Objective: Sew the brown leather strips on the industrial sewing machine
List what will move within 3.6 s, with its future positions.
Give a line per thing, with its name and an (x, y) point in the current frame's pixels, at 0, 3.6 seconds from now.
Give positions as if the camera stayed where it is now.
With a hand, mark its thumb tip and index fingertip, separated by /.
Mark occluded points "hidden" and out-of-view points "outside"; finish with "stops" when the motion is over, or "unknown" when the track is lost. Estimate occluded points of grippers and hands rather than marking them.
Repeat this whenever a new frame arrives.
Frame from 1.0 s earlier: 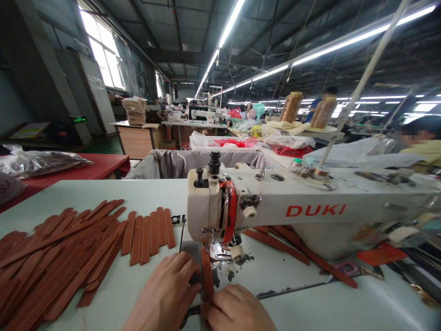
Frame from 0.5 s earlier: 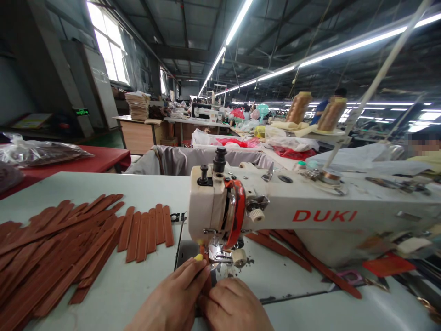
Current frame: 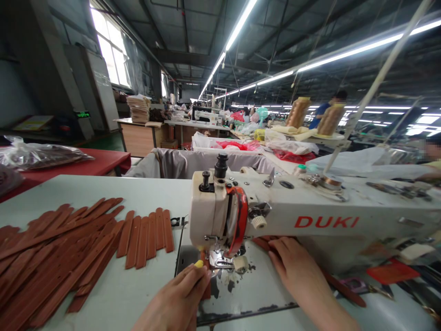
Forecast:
left hand: (189, 302)/(217, 273) (188, 301)/(202, 278)
right hand: (277, 249)/(268, 246) (202, 326)/(207, 330)

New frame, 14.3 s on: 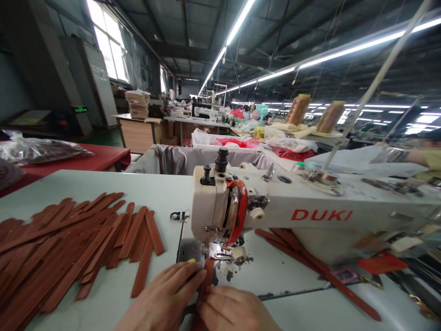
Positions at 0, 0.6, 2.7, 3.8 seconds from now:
brown leather strip: hidden hidden (202, 287) (205, 262)
left hand: (184, 299)/(209, 275) (187, 291)/(211, 268) (185, 280)/(202, 256) (192, 284)/(213, 266)
right hand: (205, 315)/(195, 316) (212, 300)/(197, 293) (208, 327)/(201, 323) (280, 242)/(270, 235)

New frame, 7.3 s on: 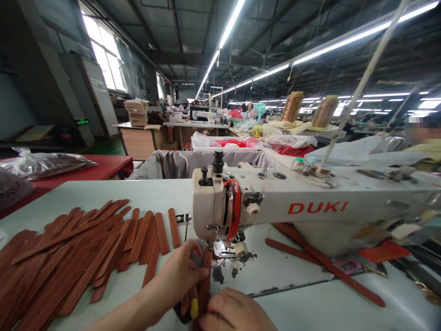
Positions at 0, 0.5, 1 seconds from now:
brown leather strip: (205, 287) (212, 280) (212, 276)
left hand: (202, 270)/(203, 260) (199, 290)/(219, 273) (201, 282)/(220, 265)

